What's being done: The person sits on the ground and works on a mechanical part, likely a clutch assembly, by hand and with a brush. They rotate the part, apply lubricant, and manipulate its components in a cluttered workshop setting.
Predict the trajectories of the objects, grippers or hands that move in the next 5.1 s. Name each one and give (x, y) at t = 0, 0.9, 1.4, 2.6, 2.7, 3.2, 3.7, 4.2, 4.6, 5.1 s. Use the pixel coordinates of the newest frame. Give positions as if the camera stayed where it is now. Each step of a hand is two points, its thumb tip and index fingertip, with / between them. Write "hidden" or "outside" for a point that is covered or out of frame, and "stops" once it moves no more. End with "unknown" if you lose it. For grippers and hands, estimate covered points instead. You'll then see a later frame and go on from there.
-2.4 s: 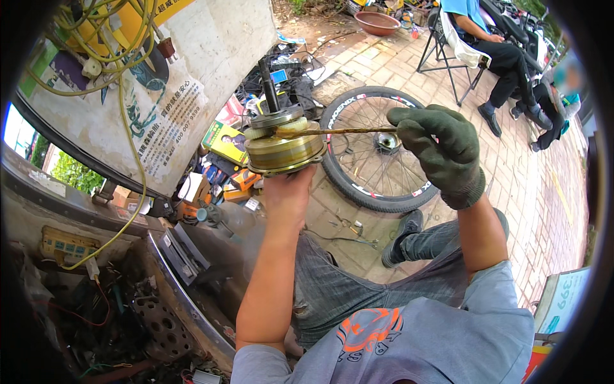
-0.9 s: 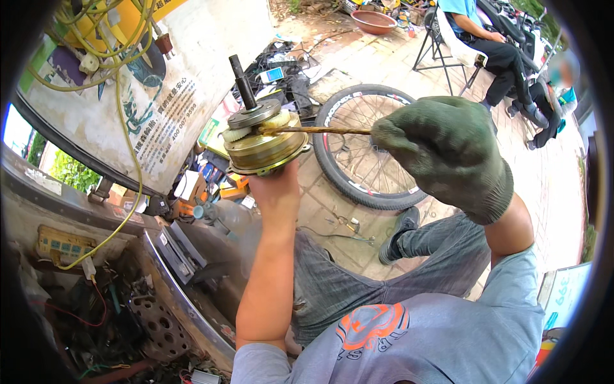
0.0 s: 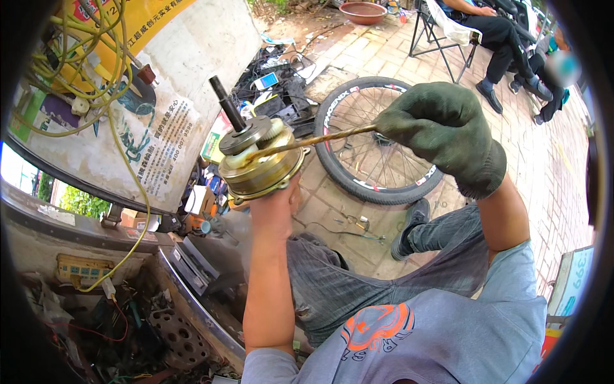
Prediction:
brass-colored hub motor with white gears and axle: (259, 161) (209, 185) (203, 206) (200, 203) (198, 203) (216, 220) (248, 202) (251, 203) (252, 204) (243, 207)
long thin grease applicator stick: (315, 140) (357, 161) hidden (293, 196) (293, 197) (302, 181) (289, 155) (282, 183) (277, 187) (278, 175)
left hand: (296, 172)/(288, 166) (241, 183)/(240, 189) (234, 204)/(238, 221) (232, 205)/(237, 218) (229, 202)/(236, 221) (257, 225)/(248, 218) (285, 210)/(276, 210) (289, 211)/(279, 209) (283, 214)/(271, 204) (273, 214)/(251, 202)
right hand: (395, 132)/(386, 122) (357, 149)/(355, 147) (300, 184)/(300, 183) (296, 193)/(295, 192) (296, 195)/(294, 192) (318, 171)/(319, 171) (366, 148)/(358, 136) (354, 179)/(335, 155) (347, 175)/(332, 163) (332, 145)/(343, 155)

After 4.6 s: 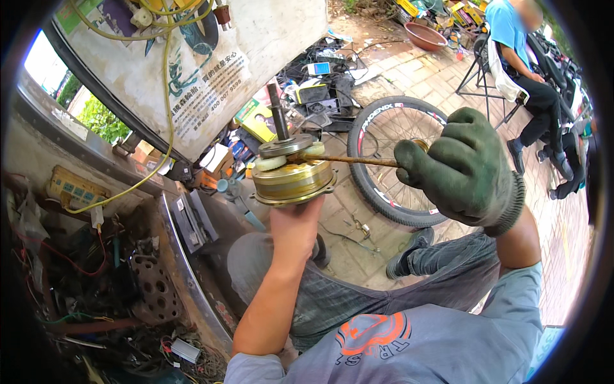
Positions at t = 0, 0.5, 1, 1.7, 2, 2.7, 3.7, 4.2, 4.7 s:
brass-colored hub motor with white gears and axle: (292, 173) (282, 173) (280, 175) (277, 173) (275, 174) (273, 178) (278, 181) (237, 180) (224, 200)
long thin grease applicator stick: (347, 159) (351, 148) (349, 155) (342, 155) (334, 153) (349, 151) (373, 158) (361, 133) (313, 190)
left hand: (320, 192)/(310, 179) (310, 189)/(291, 171) (309, 189)/(302, 182) (313, 186)/(306, 186) (313, 187)/(307, 189) (314, 192)/(306, 187) (314, 193)/(304, 187) (278, 189)/(273, 185) (259, 204)/(263, 220)
right hand: (413, 170)/(411, 153) (414, 138)/(414, 152) (426, 153)/(420, 154) (426, 169)/(419, 147) (411, 173)/(401, 150) (431, 164)/(426, 149) (454, 171)/(449, 149) (406, 133)/(400, 131) (320, 191)/(320, 189)

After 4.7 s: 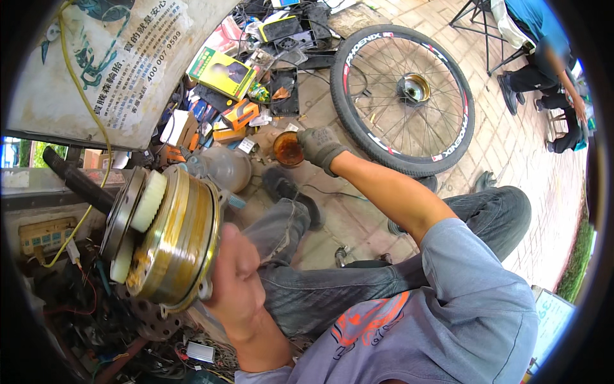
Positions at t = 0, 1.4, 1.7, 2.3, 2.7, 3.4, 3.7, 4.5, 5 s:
brass-colored hub motor with white gears and axle: (168, 235) (173, 226) (181, 212) (209, 180) (234, 177) (233, 179) (235, 174) (182, 201) (174, 217)
long thin grease applicator stick: (296, 145) (310, 141) (322, 133) (423, 75) (404, 144) (349, 166) (367, 156) (381, 92) (302, 140)
left hand: (219, 224)/(229, 249) (224, 225)/(237, 260) (231, 215)/(241, 248) (261, 191)/(261, 204) (302, 191)/(280, 178) (297, 194)/(280, 185) (293, 192)/(276, 181) (249, 203)/(245, 207) (229, 213)/(238, 244)
right hand: (304, 145)/(304, 141) (318, 140)/(321, 137) (322, 136)/(324, 135) (505, 102)/(493, 100) (516, 145)/(507, 147) (466, 167)/(467, 148) (495, 146)/(492, 130) (458, 84)/(444, 83) (309, 139)/(312, 136)

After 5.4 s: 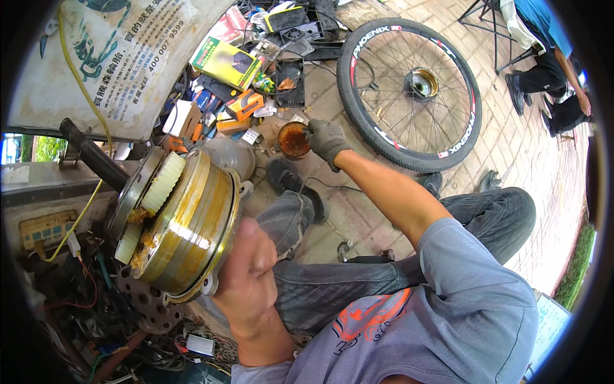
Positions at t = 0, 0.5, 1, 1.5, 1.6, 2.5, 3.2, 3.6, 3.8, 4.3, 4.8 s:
brass-colored hub motor with white gears and axle: (180, 221) (180, 222) (183, 221) (186, 214) (186, 215) (187, 213) (214, 185) (248, 168) (239, 183) (210, 254) (252, 178)
long thin grease applicator stick: (303, 132) (305, 130) (305, 133) (308, 133) (307, 133) (305, 136) (367, 116) (499, 151) (525, 132) (521, 177) (479, 229)
left hand: (234, 218)/(239, 245) (242, 221)/(245, 239) (242, 220)/(245, 238) (242, 212)/(250, 237) (243, 211)/(250, 238) (244, 215)/(248, 242) (278, 195)/(268, 189) (309, 187)/(295, 181) (305, 215)/(298, 228) (291, 297)/(276, 289) (314, 192)/(295, 183)
right hand: (305, 132)/(311, 129) (309, 130)/(313, 126) (308, 131)/(313, 128) (309, 134)/(315, 130) (307, 135)/(313, 130) (308, 135)/(315, 134) (409, 105)/(408, 108) (578, 205)/(580, 182) unknown

